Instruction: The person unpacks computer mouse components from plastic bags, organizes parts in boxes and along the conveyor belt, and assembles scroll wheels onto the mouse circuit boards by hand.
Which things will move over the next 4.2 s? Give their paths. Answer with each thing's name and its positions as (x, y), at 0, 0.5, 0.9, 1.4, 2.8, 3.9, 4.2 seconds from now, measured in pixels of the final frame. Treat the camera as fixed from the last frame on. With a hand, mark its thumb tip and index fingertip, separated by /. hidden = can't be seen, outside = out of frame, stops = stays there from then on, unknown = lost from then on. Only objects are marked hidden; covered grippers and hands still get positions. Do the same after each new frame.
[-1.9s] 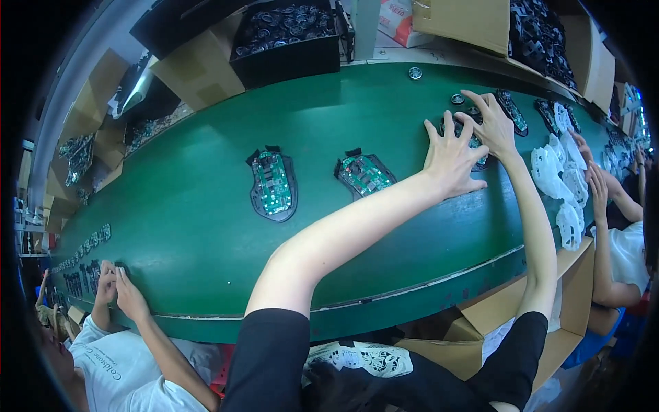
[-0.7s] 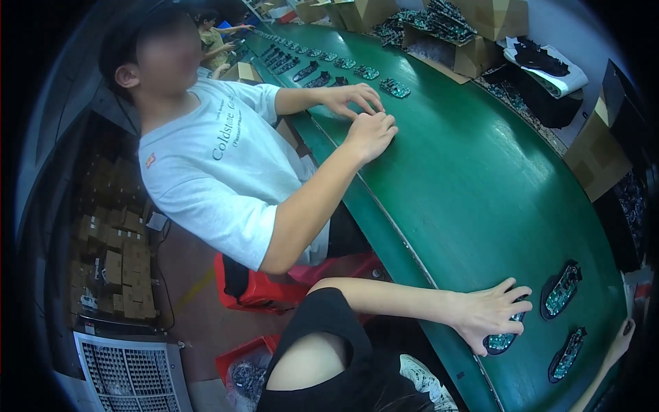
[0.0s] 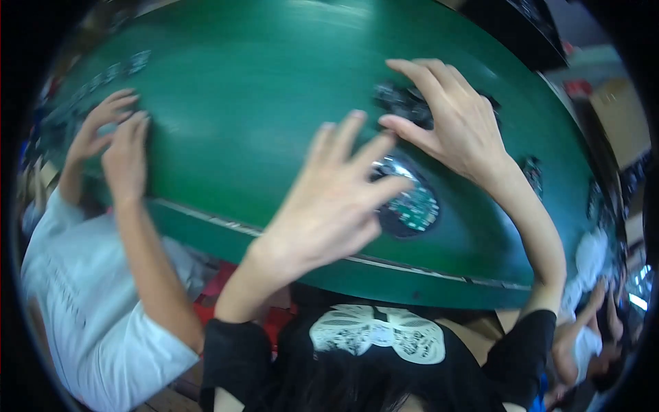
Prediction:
black mouse base with green circuit board: (532, 175) (532, 175) (524, 187) (515, 200) (508, 228) (478, 241) (481, 241)
bunch of black scroll wheels: (404, 101) (432, 117) stops
black scroll wheel: hidden (432, 128) (510, 150) (527, 208) (512, 202) (454, 239) (459, 239)
left hand: (363, 213)/(402, 185) (325, 156)/(378, 142) (439, 147)/(488, 132) (485, 219)/(524, 201) (456, 246)/(500, 232) (424, 259)/(471, 246) (441, 253)/(475, 245)
right hand: (393, 116)/(397, 71) (445, 147)/(448, 122) (508, 165)/(516, 143) (522, 215)/(528, 196) (517, 225)/(521, 199) (482, 267)/(494, 258) (485, 262)/(496, 258)

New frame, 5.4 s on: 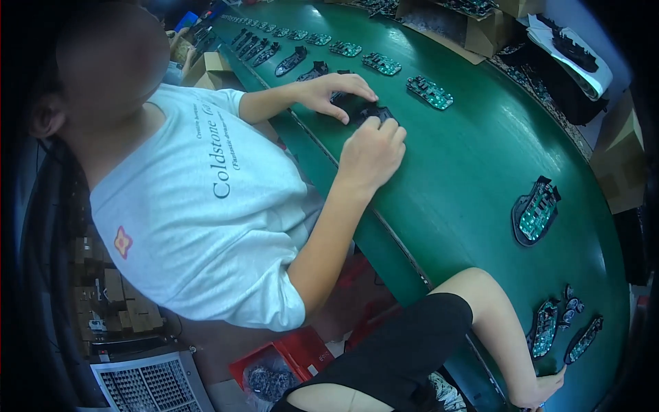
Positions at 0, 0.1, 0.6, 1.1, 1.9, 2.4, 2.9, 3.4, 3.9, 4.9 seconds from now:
black mouse base with green circuit board: hidden hidden hidden hidden hidden (553, 376) (558, 405) (567, 409) (572, 407) hidden
black scroll wheel: hidden hidden hidden hidden hidden hidden (541, 377) (547, 382) (565, 383) hidden
left hand: (529, 404)/(540, 394) (529, 403)/(541, 394) (529, 407)/(539, 399) (529, 398)/(539, 388) (525, 394)/(535, 384) (530, 385)/(538, 381) (544, 351)/(576, 356) (553, 348)/(583, 355) (558, 337)/(587, 340) (567, 355)/(599, 341)
right hand: outside/(536, 404) outside/(536, 404) (525, 410)/(535, 402) (525, 408)/(539, 398) (524, 406)/(538, 396) (524, 407)/(539, 395) (515, 406)/(555, 392) (518, 411)/(562, 397) (539, 408)/(570, 400) (551, 403)/(573, 388)

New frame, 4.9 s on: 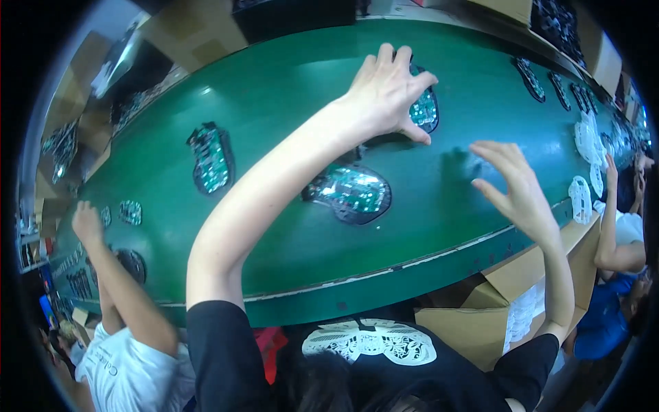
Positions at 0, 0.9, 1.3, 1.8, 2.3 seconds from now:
black mouse base with green circuit board: (419, 101) (333, 227) (339, 221) (323, 218) (275, 204)
left hand: (413, 142)/(427, 81) (361, 259)/(336, 195) (368, 254)/(343, 189) (356, 253)/(328, 190) (325, 250)/(324, 198)
right hand: (480, 182)/(476, 141) (417, 143)/(404, 119) (421, 140)/(413, 123) (435, 151)/(430, 139) (414, 195)/(409, 182)

